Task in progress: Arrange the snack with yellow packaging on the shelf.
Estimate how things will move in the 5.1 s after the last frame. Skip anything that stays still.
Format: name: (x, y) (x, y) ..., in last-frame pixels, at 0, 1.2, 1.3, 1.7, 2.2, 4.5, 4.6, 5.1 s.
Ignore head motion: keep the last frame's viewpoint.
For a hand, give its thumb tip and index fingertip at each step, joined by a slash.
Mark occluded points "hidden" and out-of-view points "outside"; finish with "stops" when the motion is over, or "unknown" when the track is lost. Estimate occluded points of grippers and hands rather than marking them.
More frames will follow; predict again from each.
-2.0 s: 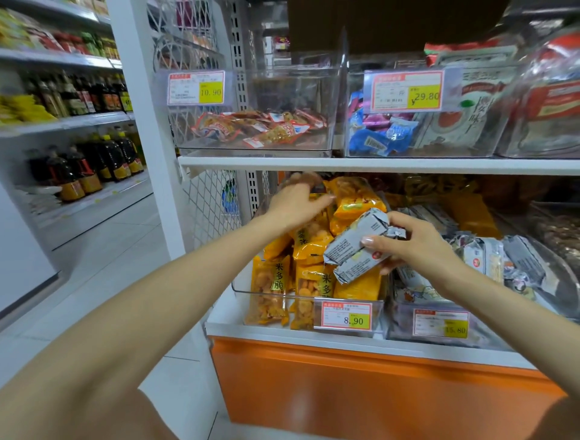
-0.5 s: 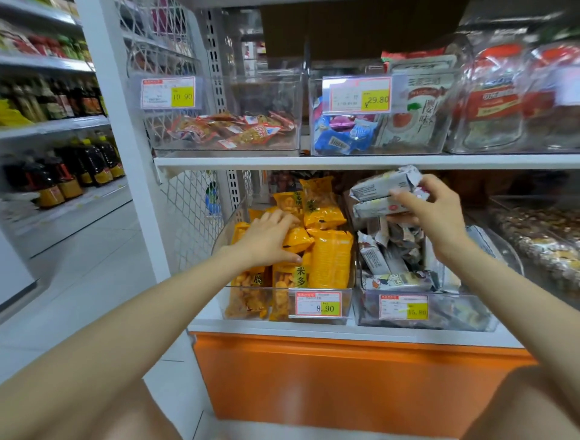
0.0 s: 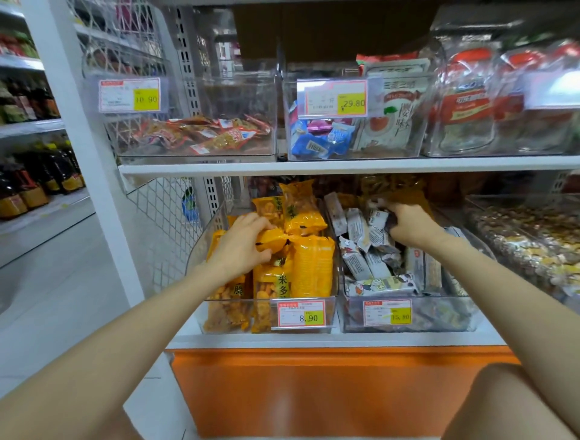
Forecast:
yellow snack bag: (272, 239) (229, 210) (238, 218) (238, 219) (233, 232) (227, 215) (227, 215) (259, 205)
yellow snack bag: (305, 220) (297, 213) (296, 212) (273, 210) (264, 216) (264, 214) (265, 217) (273, 228)
left hand: (274, 249)/(274, 224) (226, 222)/(226, 200) (234, 226)/(235, 205) (239, 233)/(236, 215) (223, 247)/(228, 216) (227, 228)/(229, 200) (226, 229)/(230, 203) (259, 217)/(261, 194)
right hand: (394, 229)/(377, 207) (300, 213)/(290, 198) (299, 211)/(290, 196) (290, 207)/(285, 193) (281, 226)/(277, 215) (275, 225)/(265, 199) (273, 219)/(270, 191) (299, 230)/(308, 227)

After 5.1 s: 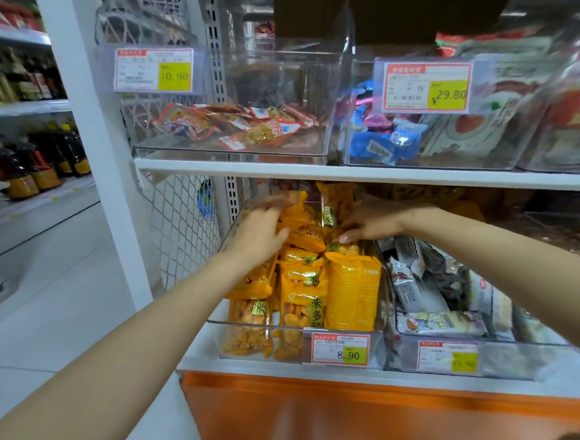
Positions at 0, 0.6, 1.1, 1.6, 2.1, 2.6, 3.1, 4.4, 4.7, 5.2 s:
yellow snack bag: (335, 203) (335, 203) (337, 202) (337, 206) (355, 212) (329, 220) (309, 212) (267, 203) (269, 203) (262, 216)
yellow snack bag: (353, 290) (353, 290) (353, 290) (353, 290) (353, 290) (353, 290) (353, 290) (353, 290) (353, 290) (362, 247)
left hand: (291, 225)/(294, 199) (342, 232)/(334, 219) (342, 289)/(346, 256) (334, 288)/(339, 253) (328, 233)/(313, 197) (312, 231)/(310, 205) (288, 227)/(280, 199) (253, 215)/(246, 191) (254, 217)/(251, 196) (258, 222)/(252, 203)
right hand: (335, 242)/(342, 238) (342, 245)/(336, 218) (331, 208)/(332, 177) (330, 215)/(329, 192) (351, 226)/(349, 194) (358, 240)/(352, 207) (341, 241)/(336, 214) (349, 236)/(325, 212) (329, 236)/(321, 217) (363, 245)/(351, 203)

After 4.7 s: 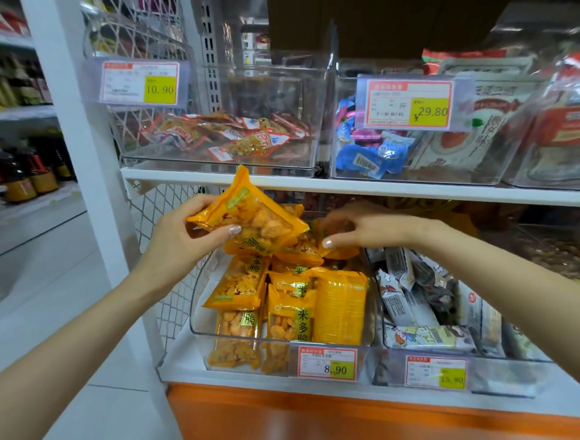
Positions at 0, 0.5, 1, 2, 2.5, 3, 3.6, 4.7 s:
yellow snack bag: (292, 223) (292, 223) (292, 223) (292, 223) (309, 219) (294, 228) (289, 226) (297, 226)
yellow snack bag: (249, 218) (247, 225) (259, 230) (347, 241) (374, 248) (360, 243) (328, 230) (338, 230)
yellow snack bag: (339, 306) (351, 259) (347, 291) (339, 308) stops
left hand: (240, 228)/(237, 207) (243, 234)/(238, 214) (254, 240)/(251, 215) (329, 256)/(336, 222) (313, 239)/(300, 192) (283, 240)/(300, 207) (294, 245)/(294, 214) (440, 298)/(444, 254)
right hand: (318, 247)/(312, 228) (351, 257)/(341, 214) (341, 280)/(336, 242) (386, 283)/(377, 273) (379, 258)/(375, 230) (370, 253)/(365, 226) (333, 245)/(326, 213) (453, 251)/(436, 235)

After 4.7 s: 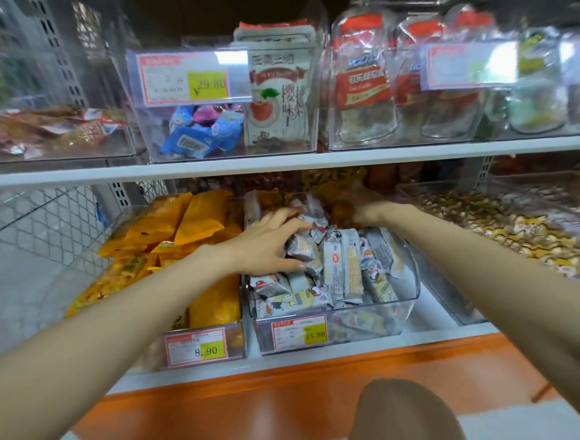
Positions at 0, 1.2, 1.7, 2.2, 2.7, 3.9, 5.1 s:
yellow snack bag: (343, 201) (265, 238) (223, 211) (225, 212) (205, 211) (152, 224) (138, 266)
yellow snack bag: hidden hidden hidden hidden (272, 202) (304, 205) (153, 265)
left hand: (307, 264)/(314, 222) (253, 242)/(244, 198) (221, 220)/(184, 196) (227, 219)/(186, 194) (200, 220)/(165, 190) (123, 232)/(106, 195) (116, 316)/(124, 257)
right hand: (339, 218)/(326, 206) (324, 266)/(310, 213) (287, 221)/(283, 214) (327, 224)/(330, 217) (296, 212)/(265, 180) (307, 219)/(326, 188) (189, 276)/(191, 224)

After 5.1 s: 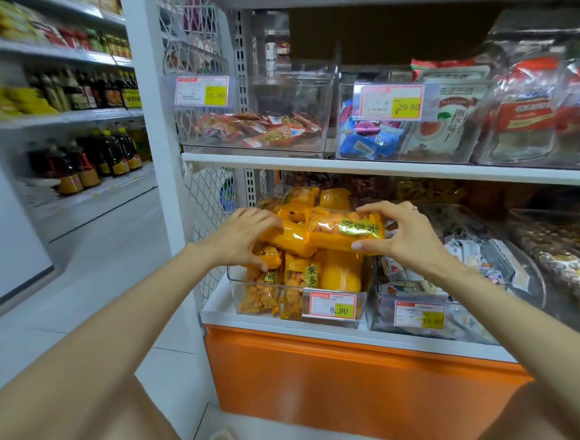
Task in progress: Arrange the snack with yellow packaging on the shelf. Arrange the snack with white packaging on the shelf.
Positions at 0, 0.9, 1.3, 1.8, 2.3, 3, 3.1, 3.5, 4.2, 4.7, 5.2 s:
yellow snack bag: (288, 236) (287, 226) (286, 227) (305, 224) (313, 219) stops
yellow snack bag: (344, 229) (273, 270) (260, 268) (278, 256) stops
white snack packet: hidden hidden hidden hidden (393, 265) (394, 226) (392, 214) (403, 221) hidden hidden hidden
white snack packet: hidden hidden hidden hidden hidden hidden hidden hidden (431, 253) (462, 205) (432, 218)
white snack packet: hidden hidden hidden hidden hidden hidden (391, 250) (391, 250) (391, 250) (390, 252) (403, 232)
left hand: (270, 269)/(278, 228) (259, 248)/(280, 212) (265, 247)/(280, 211) (332, 241)/(329, 221) (395, 263)/(389, 237) (394, 231)/(388, 219) (385, 217)/(384, 205) (403, 224)/(401, 206) (370, 217)/(357, 209) (403, 239)/(386, 226) (410, 230)/(396, 221)
right hand: (350, 245)/(355, 207) (295, 291)/(287, 255) (284, 278)/(277, 249) (399, 240)/(390, 229) (400, 261)/(384, 236) (435, 231)/(429, 217) (439, 224)/(434, 211) (434, 269)/(415, 237) (427, 262)/(412, 241) (482, 203)/(480, 194) (454, 238)/(449, 223)

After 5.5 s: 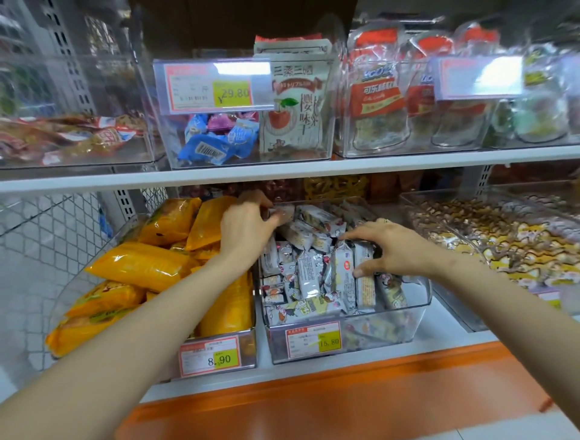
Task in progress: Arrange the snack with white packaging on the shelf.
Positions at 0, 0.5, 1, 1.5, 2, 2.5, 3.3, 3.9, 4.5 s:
pair of white snack packets: (353, 277) (348, 283) (356, 281) (387, 220) (405, 215) (399, 220) (421, 212) (433, 219) (440, 221)
white snack packet: (310, 273) (310, 273) (310, 273) (308, 276) (304, 230) (298, 216) hidden hidden hidden
white snack packet: hidden hidden hidden (339, 265) (339, 265) (339, 265) (340, 266) (319, 277) (316, 272)
left hand: (279, 207)/(267, 205) (284, 253)/(275, 220) (269, 232)/(264, 215) (315, 262)/(330, 254) (294, 230)/(297, 214) (300, 215)/(290, 204) (360, 275)/(368, 240) (355, 263)/(357, 242) (317, 260)/(320, 250)
right hand: (348, 271)/(336, 232) (321, 265)/(322, 252) (322, 262)/(339, 253) (379, 193)/(392, 191) (400, 191)/(412, 192) (391, 194)/(403, 196) (420, 183)/(429, 189) (426, 189)/(432, 194) (429, 190)/(435, 193)

